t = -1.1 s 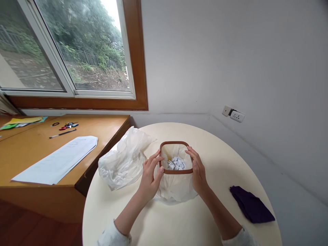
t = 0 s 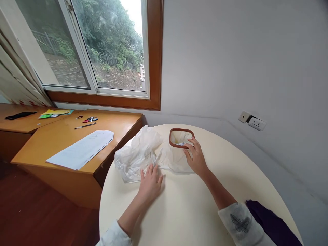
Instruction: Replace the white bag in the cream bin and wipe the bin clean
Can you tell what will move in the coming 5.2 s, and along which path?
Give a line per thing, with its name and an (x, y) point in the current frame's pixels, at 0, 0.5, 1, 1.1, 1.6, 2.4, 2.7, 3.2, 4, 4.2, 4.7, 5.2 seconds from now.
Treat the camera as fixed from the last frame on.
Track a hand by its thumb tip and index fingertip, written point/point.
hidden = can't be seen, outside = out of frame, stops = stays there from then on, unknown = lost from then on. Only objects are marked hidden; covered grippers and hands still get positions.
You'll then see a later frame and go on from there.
small cream bin: (180, 152) (175, 144) stops
brown bin rim ring: (182, 138) (176, 131) stops
white bag containing crumpled paper: (178, 154) (174, 147) (174, 145) (177, 145) stops
purple cloth: (272, 223) (272, 223) (272, 223) (272, 223) (269, 221) (223, 199) (190, 199) (181, 193) (175, 185) (175, 184) (172, 180) (168, 174)
left hand: (161, 175)/(158, 166) (161, 175)/(158, 167) (161, 173)/(163, 171) (161, 173)/(164, 172) (169, 181)/(171, 180) (178, 180)/(178, 178) (183, 184)/(186, 182) (178, 181)/(175, 183) (169, 176)/(172, 173) (171, 176)/(171, 172) (171, 175)/(167, 170) (162, 169)/(160, 165)
right hand: (186, 150)/(183, 146) (179, 140)/(177, 138) (181, 140)/(179, 132) (189, 142)/(187, 133) (273, 211)/(258, 205) (227, 195)/(218, 189) (195, 189)/(187, 185) (188, 191)/(182, 182) (182, 194)/(176, 191) (184, 195)/(177, 190) (178, 181)/(178, 173) (173, 173)/(172, 170)

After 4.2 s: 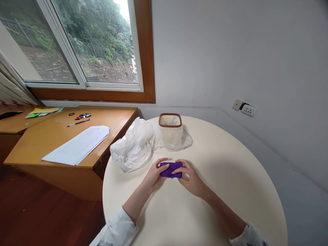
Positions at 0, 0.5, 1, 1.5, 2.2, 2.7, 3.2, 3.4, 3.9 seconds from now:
purple cloth: (171, 169) (169, 167) (165, 162) (164, 159) stops
left hand: (168, 163)/(167, 159) (168, 162)/(164, 158) (159, 157)/(157, 154) (158, 157)/(158, 155) (163, 163)/(167, 166) (173, 184)/(178, 180) (182, 196)/(185, 176) stops
right hand: (180, 178)/(173, 174) (175, 166)/(174, 160) (170, 161)/(169, 158) (169, 157)/(169, 156) (189, 166)/(188, 167) (199, 182)/(194, 181) (193, 196)/(189, 176) (193, 196)/(189, 176) unknown

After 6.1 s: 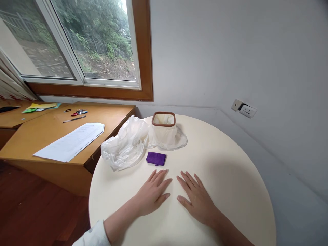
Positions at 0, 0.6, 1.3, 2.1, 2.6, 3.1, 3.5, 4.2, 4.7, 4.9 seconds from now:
small cream bin: (165, 131) (165, 131) (162, 132) (166, 136) (173, 139) (184, 143) (186, 148) (183, 157) (178, 160) (178, 160)
brown bin rim ring: (163, 119) (163, 119) (163, 119) (168, 124) (178, 127) (189, 129) (191, 135) (187, 144) (180, 147) (180, 147)
white bag containing crumpled paper: (167, 134) (167, 134) (163, 135) (165, 139) (171, 142) (180, 147) (183, 152) (181, 159) (178, 163) (178, 163)
purple cloth: (156, 159) (152, 156) (149, 157) (147, 158) stops
left hand: (168, 194)/(174, 180) (164, 159)/(167, 160) (159, 159)/(161, 163) (157, 155)/(159, 156) (157, 154)/(156, 151) (157, 157)/(158, 158) (160, 157)/(161, 153) (170, 170)/(163, 147) (172, 177)/(166, 148) (172, 177)/(165, 147)

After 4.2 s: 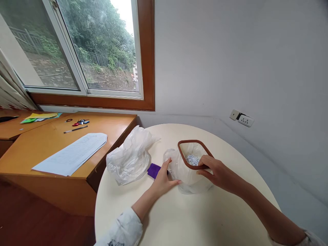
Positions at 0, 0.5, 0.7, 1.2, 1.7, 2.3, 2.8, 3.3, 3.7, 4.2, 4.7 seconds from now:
brown bin rim ring: (196, 154) (190, 158) (190, 158) (189, 156) (190, 155) (196, 146) (222, 134) (222, 151) stops
left hand: (181, 182)/(171, 158) (184, 190)/(175, 159) (184, 190)/(174, 158) (184, 190)/(174, 158) (184, 190)/(174, 159) (184, 189)/(175, 160) stops
right hand: (200, 170)/(203, 172) (194, 175)/(196, 177) (193, 176)/(194, 176) (195, 173)/(195, 173) (195, 171)/(194, 173) (199, 166)/(197, 166) (218, 148)/(218, 148) (215, 157)/(216, 159) (215, 157)/(215, 158) stops

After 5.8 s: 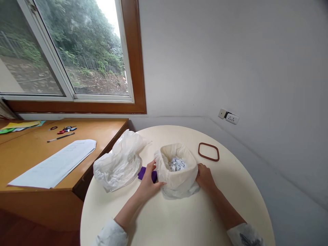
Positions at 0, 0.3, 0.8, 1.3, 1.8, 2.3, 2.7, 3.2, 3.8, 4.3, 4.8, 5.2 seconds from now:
small cream bin: (178, 172) (181, 173) (183, 169) (183, 165) (184, 165) (185, 164) (187, 165) (186, 166) (180, 165) stops
white bag containing crumpled paper: (177, 172) (178, 171) (181, 167) (181, 164) (182, 164) (181, 164) (182, 164) (180, 164) (180, 163) (178, 161) (180, 148) (180, 148)
purple cloth: (147, 174) (147, 174) (147, 174) (149, 174) (147, 168) (143, 164) (142, 167) stops
left hand: (165, 181)/(158, 159) (166, 179)/(159, 162) (168, 170)/(163, 163) (159, 176)/(159, 174) (147, 178)/(153, 178) (153, 169)/(156, 167) (167, 163)/(166, 156) (166, 164)/(166, 158) (161, 158)/(159, 156) (159, 150)/(161, 151) (154, 135)/(157, 135) (145, 142)/(144, 140)
right hand: (195, 170)/(192, 168) (196, 174)/(193, 171) (194, 172)/(192, 164) (194, 170)/(196, 158) (193, 170)/(196, 159) (194, 169)/(198, 157) (193, 170)/(191, 162) (191, 171)/(188, 164) (194, 165)/(192, 157) (194, 156)/(191, 158) (203, 140)/(198, 137) (216, 143)/(216, 143)

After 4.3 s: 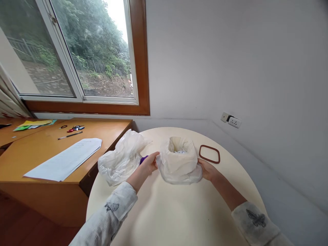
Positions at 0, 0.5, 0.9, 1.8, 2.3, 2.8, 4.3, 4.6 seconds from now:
small cream bin: (180, 160) (180, 160) (180, 160) (180, 160) (180, 160) (180, 160) (178, 153) (174, 145)
white bag containing crumpled paper: (179, 161) (180, 149) (180, 148) (181, 146) (181, 151) (183, 134) hidden (213, 94)
left hand: (160, 150)/(163, 151) (156, 135)/(159, 135) (148, 141)/(147, 139) (144, 134)/(145, 132) (139, 148)/(140, 143) (153, 103)/(152, 108) (177, 171)/(186, 159) (174, 161)/(181, 150)
right hand: (194, 156)/(191, 159) (203, 141)/(199, 138) (215, 144)/(216, 144) (221, 139)/(218, 137) (228, 167)/(216, 156) (219, 121)/(214, 118) unknown

